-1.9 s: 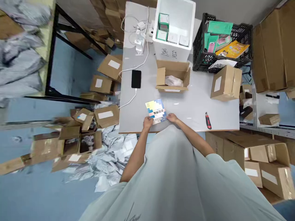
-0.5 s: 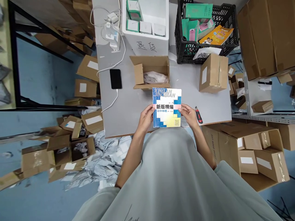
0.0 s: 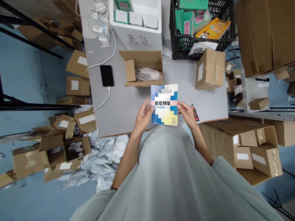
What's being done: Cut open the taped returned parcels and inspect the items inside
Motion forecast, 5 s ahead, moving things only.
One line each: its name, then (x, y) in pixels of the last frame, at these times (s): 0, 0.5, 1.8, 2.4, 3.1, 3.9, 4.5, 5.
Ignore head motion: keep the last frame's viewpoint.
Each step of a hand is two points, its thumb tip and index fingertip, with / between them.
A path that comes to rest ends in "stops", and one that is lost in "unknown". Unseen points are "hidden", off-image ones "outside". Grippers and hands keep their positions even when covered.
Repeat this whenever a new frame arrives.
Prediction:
blue and white paperback book: (164, 105) (158, 104) (150, 107) (155, 108) (156, 107) (160, 110) (164, 110) (160, 108)
left hand: (155, 106)/(153, 100) (163, 110)/(161, 106) (132, 108)/(138, 110) (149, 108)/(155, 111) (141, 108)/(141, 110) (149, 110)/(149, 113) (159, 110)/(159, 112) (149, 108)/(152, 110)
right hand: (177, 105)/(173, 102) (163, 114)/(163, 103) (169, 109)/(167, 101) (159, 115)/(157, 106) (173, 107)/(170, 104) (167, 112)/(161, 107) (168, 110)/(173, 100) (173, 111)/(175, 100)

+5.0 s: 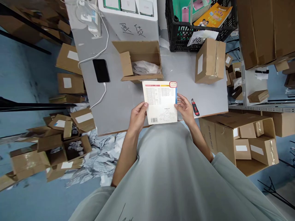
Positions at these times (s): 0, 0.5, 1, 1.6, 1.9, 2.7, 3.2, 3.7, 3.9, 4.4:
blue and white paperback book: (160, 103) (160, 104) (160, 103) (174, 98) (175, 105) (167, 100) (164, 108) (159, 111) (158, 110) (155, 108)
left hand: (149, 102)/(152, 104) (149, 104)/(152, 104) (156, 106)/(156, 105) (180, 112)/(180, 108) (175, 108)/(169, 102) (169, 118)/(169, 112) (145, 122)/(150, 116) (141, 127)/(146, 119) (139, 127)/(146, 118) (138, 124)/(144, 116)
right hand: (174, 104)/(175, 94) (173, 106)/(174, 95) (176, 105)/(175, 97) (176, 109)/(175, 102) (192, 102)/(187, 102) (163, 110)/(163, 105) (163, 117)/(161, 112) (158, 120)/(157, 115) (157, 120)/(157, 115) (156, 121)/(159, 110)

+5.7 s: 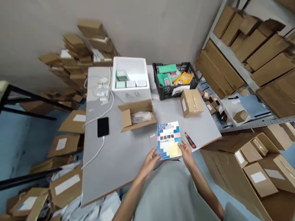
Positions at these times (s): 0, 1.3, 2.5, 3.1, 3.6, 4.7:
blue and white paperback book: (169, 140) (185, 76) stops
open cardboard box with plastic wrap: (138, 115) (138, 115) (155, 152) (117, 173) hidden hidden
left hand: (164, 151)/(163, 145) (139, 141)/(137, 140) (145, 161)/(142, 160) (106, 189)/(97, 189) unknown
right hand: (177, 141)/(175, 137) (172, 125)/(172, 124) (167, 149)/(169, 143) (137, 157)/(141, 145) outside (220, 170)/(215, 165)

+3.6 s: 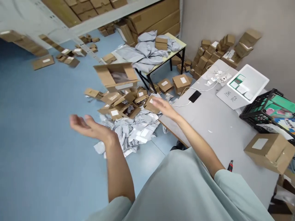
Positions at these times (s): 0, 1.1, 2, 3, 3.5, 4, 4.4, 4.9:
small taped cardboard parcel: outside outside outside outside outside outside (254, 203) (214, 148)
left hand: (94, 114)/(84, 109) (237, 174)/(231, 172) outside outside unknown
right hand: (152, 101)/(150, 97) outside outside unknown

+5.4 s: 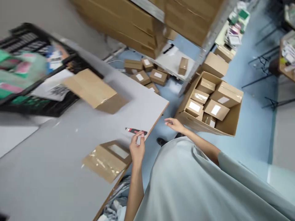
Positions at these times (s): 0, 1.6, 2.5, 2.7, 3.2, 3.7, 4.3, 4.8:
small taped cardboard parcel: (107, 161) (107, 161) (90, 173) (83, 176) (88, 173) stops
small taped parcel with white label: (194, 109) (202, 104) (109, 152) (107, 154) stops
flat taped cardboard parcel: (200, 96) (200, 96) (200, 96) (200, 96) (200, 96) (200, 94) (198, 95) (194, 102)
left hand: (143, 134)/(144, 133) (194, 108)/(191, 108) (102, 176)/(93, 181) (97, 176)/(90, 179) (173, 116)/(171, 117) (209, 102)/(207, 105) (197, 107)/(195, 110) (191, 114)/(186, 110)
right hand: (163, 124)/(163, 122) (206, 110)/(207, 102) (111, 157)/(114, 149) (118, 159)/(117, 151) (193, 114)/(191, 112) (203, 105)/(206, 97) (200, 102)/(200, 95) (197, 120)/(205, 105)

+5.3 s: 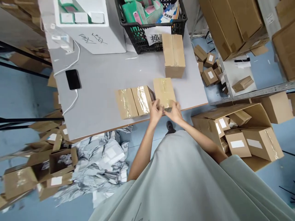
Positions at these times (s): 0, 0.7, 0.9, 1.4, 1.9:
left hand: (163, 105)/(161, 100) (204, 120)/(200, 120) (221, 126)/(216, 125) (243, 126)/(237, 126) (235, 126)/(229, 126)
right hand: (164, 112)/(170, 101) (216, 127)/(218, 123) (225, 133)/(227, 130) (234, 121)/(243, 118) (231, 122)/(237, 118)

